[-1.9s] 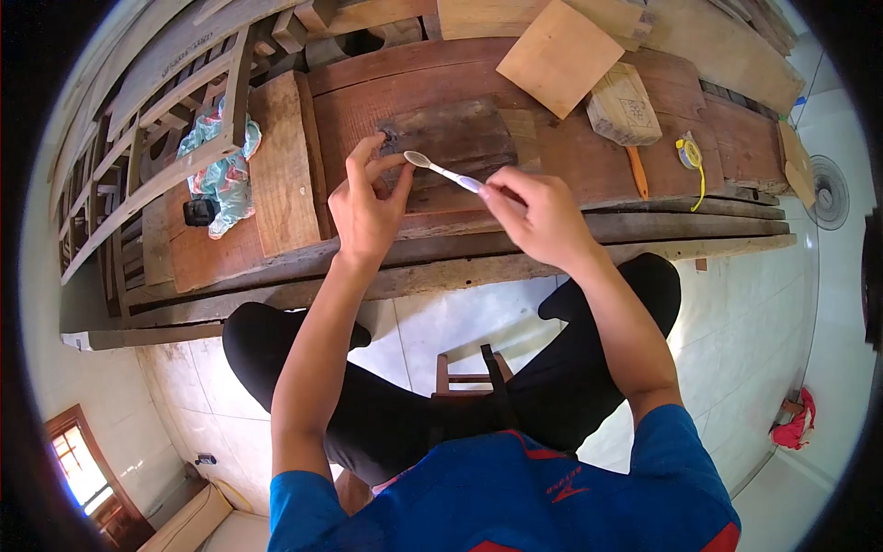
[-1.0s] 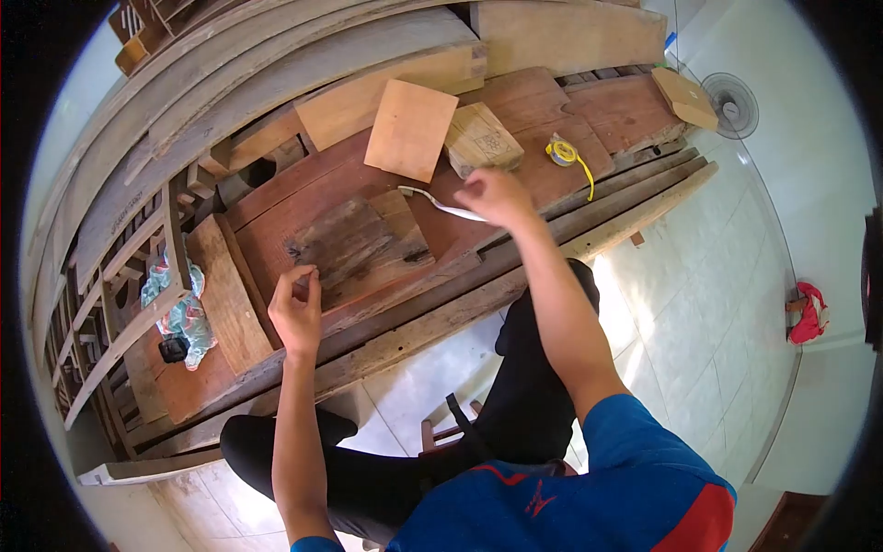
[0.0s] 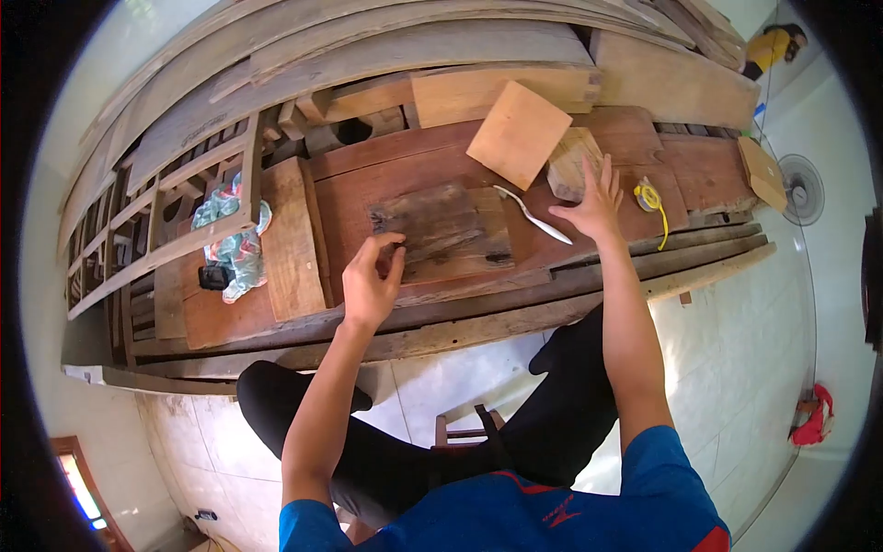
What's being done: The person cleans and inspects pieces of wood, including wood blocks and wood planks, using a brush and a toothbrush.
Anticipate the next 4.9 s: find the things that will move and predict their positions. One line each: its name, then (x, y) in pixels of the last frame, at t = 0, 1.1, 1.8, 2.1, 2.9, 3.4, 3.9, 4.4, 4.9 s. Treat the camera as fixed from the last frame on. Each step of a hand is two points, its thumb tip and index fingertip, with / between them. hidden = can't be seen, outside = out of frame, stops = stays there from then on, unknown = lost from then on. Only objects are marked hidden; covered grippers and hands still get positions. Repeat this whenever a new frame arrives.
pale wood block with cut corners: (574, 163) (641, 154) (560, 163) (501, 207) (458, 233) (473, 230) (505, 216) (471, 230) (475, 236)
left hand: (402, 250)/(398, 239) (398, 252)/(398, 240) (398, 247)/(401, 240) (396, 246)/(395, 240) (394, 248)/(390, 241) (394, 248)/(391, 239) (404, 253)/(394, 237) (397, 247)/(391, 246) (407, 253)/(380, 235)
right hand: (554, 208)/(586, 153) (669, 173)/(657, 172) (590, 193)/(581, 175) (514, 256)/(530, 213) (473, 273)/(482, 242) (471, 282)/(486, 243) (502, 262)/(527, 220) (474, 274)/(492, 236) (470, 281)/(489, 243)

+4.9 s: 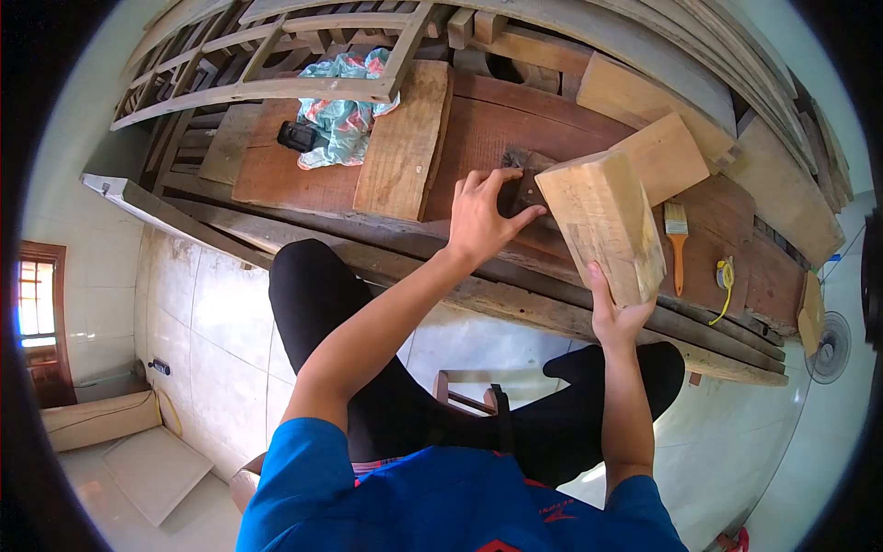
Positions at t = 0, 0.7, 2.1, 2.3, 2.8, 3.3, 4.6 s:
pale wood block with cut corners: (603, 228) (648, 217) (579, 217) (582, 222) (605, 225) (639, 217) (691, 233)
small pale wood chip: hidden hidden hidden hidden (570, 195) (570, 195) (576, 160)
left hand: (533, 208)/(516, 178) (529, 198)/(521, 184) (521, 207)/(508, 191) (517, 209)/(509, 192) (513, 213)/(508, 190) (525, 187)/(526, 168) (497, 140)/(491, 139)
right hand: (591, 266)/(622, 242) (639, 250)/(667, 234) (573, 263)/(604, 242) (576, 265)/(607, 245) (587, 267)/(625, 248) (630, 254)/(659, 235) (699, 256)/(688, 238)

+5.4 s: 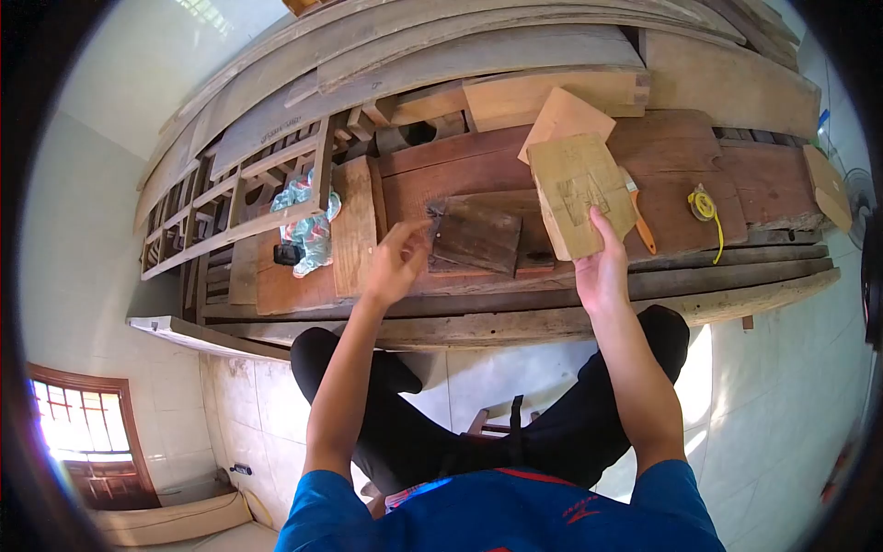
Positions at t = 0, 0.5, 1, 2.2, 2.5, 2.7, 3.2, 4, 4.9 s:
pale wood block with cut corners: (581, 193) (591, 188) (695, 157) (691, 179) (678, 156) (657, 164) (654, 158) (633, 178) (633, 178)
left hand: (426, 241)/(427, 225) (426, 258)/(425, 239) (437, 262)/(432, 234) (436, 264)/(432, 245) (420, 252)/(415, 230) (416, 254)/(413, 232) (417, 257)/(416, 242) (416, 256)/(406, 249) (420, 255)/(410, 248)
right hand: (598, 210)/(593, 199) (611, 207)/(609, 195) (707, 175)/(701, 169) (687, 187)/(699, 191) (672, 192)/(692, 179) (666, 196)/(672, 168) (670, 202)/(669, 160) (597, 174)/(589, 160) (370, 442)/(369, 438)

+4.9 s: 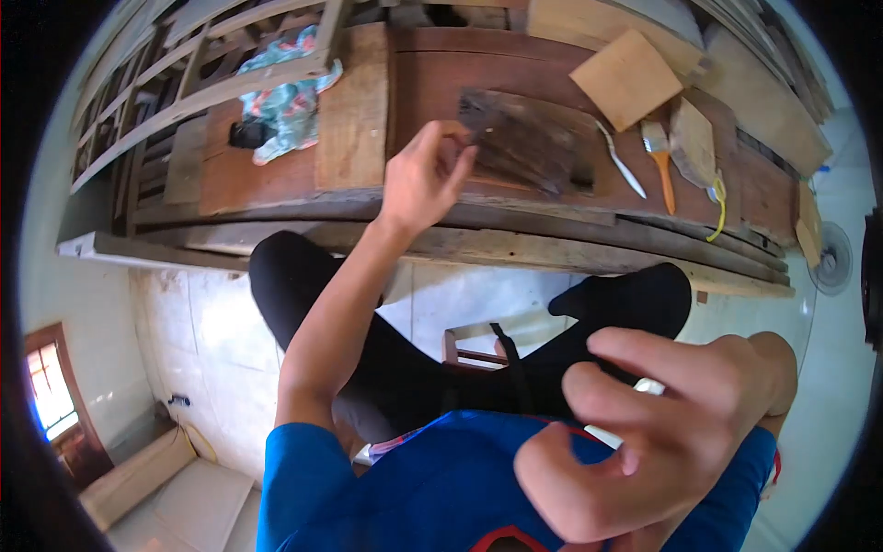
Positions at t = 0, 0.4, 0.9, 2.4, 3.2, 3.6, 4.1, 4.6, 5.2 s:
square orange wood block: (626, 80) (626, 80) (639, 74) (577, 174) (594, 179) (656, 159) (580, 164) (645, 164) (590, 146)
dark weathered wood piece: (519, 141) (519, 141) (517, 138) (498, 127) (498, 130) (542, 138) (503, 127) (526, 128) (496, 125)
left hand: (471, 150)/(461, 138) (478, 154)/(475, 136) (488, 158)/(478, 131) (500, 169)/(492, 118) (491, 178)/(490, 125) (505, 172)/(506, 106) (515, 165)/(496, 83) (516, 168)/(492, 85) (516, 169)/(491, 89)
right hand: (580, 460)/(564, 452) (645, 80)/(652, 51) (662, 87)/(670, 58) (570, 234)/(599, 208) (578, 238)/(617, 207) (627, 213)/(666, 185) (581, 214)/(604, 192) (596, 221)/(625, 196) (595, 221)/(621, 197)

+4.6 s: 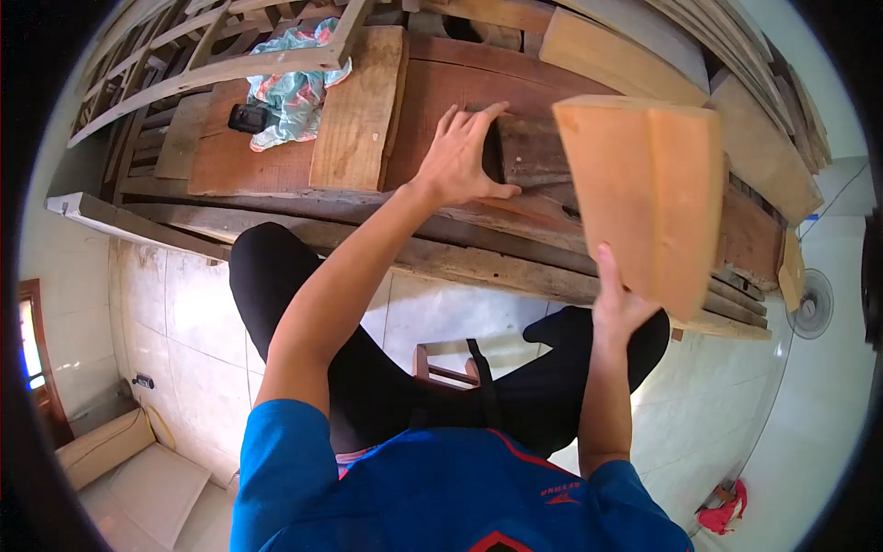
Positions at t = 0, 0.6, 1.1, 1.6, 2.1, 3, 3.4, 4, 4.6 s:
square orange wood block: (642, 200) (589, 176) (645, 155) (662, 162) (677, 162) (669, 162) (647, 153) (631, 154) (643, 148)
dark weathered wood piece: (527, 152) (500, 144) (530, 154) (533, 154) (540, 152) stops
left hand: (513, 190)/(501, 104) (512, 191)/(499, 108) (513, 191)/(499, 107) (514, 195)/(497, 113) (516, 193)/(497, 109) (520, 192)/(520, 134) (503, 178)/(514, 157) stops
right hand: (587, 251)/(618, 229) (587, 251)/(615, 230) (620, 238)/(648, 218) (641, 243)/(670, 220) (625, 236)/(656, 218) (675, 217)/(683, 204) (682, 184)/(666, 175) (671, 183)/(648, 176) (664, 182)/(665, 174)

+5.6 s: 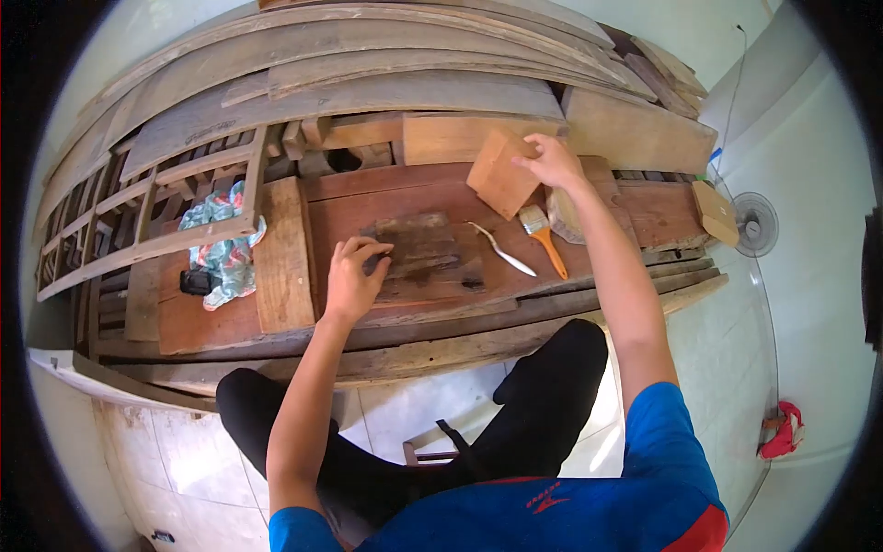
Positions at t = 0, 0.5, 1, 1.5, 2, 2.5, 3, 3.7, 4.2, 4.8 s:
dark weathered wood piece: (411, 246) (410, 245) (411, 244) (389, 248) (392, 245) (417, 246) (416, 247) (430, 246) (439, 253) (417, 243)
left hand: (384, 260)/(386, 247) (379, 265)/(380, 254) (381, 268)/(381, 244) (379, 267)/(372, 226) (379, 267)/(379, 232) (386, 270)/(386, 252) (376, 258)/(372, 216) (422, 271)/(401, 208) (431, 281)/(408, 231) (424, 244)/(388, 199)
right hand: (515, 159)/(530, 140) (530, 158)/(536, 154) (509, 167)/(523, 147) (396, 275)/(410, 250) (394, 273)/(404, 254) (522, 222)/(529, 223) (497, 234)/(500, 234) (484, 263)/(487, 261) (490, 267)/(493, 264) (517, 158)/(522, 157)

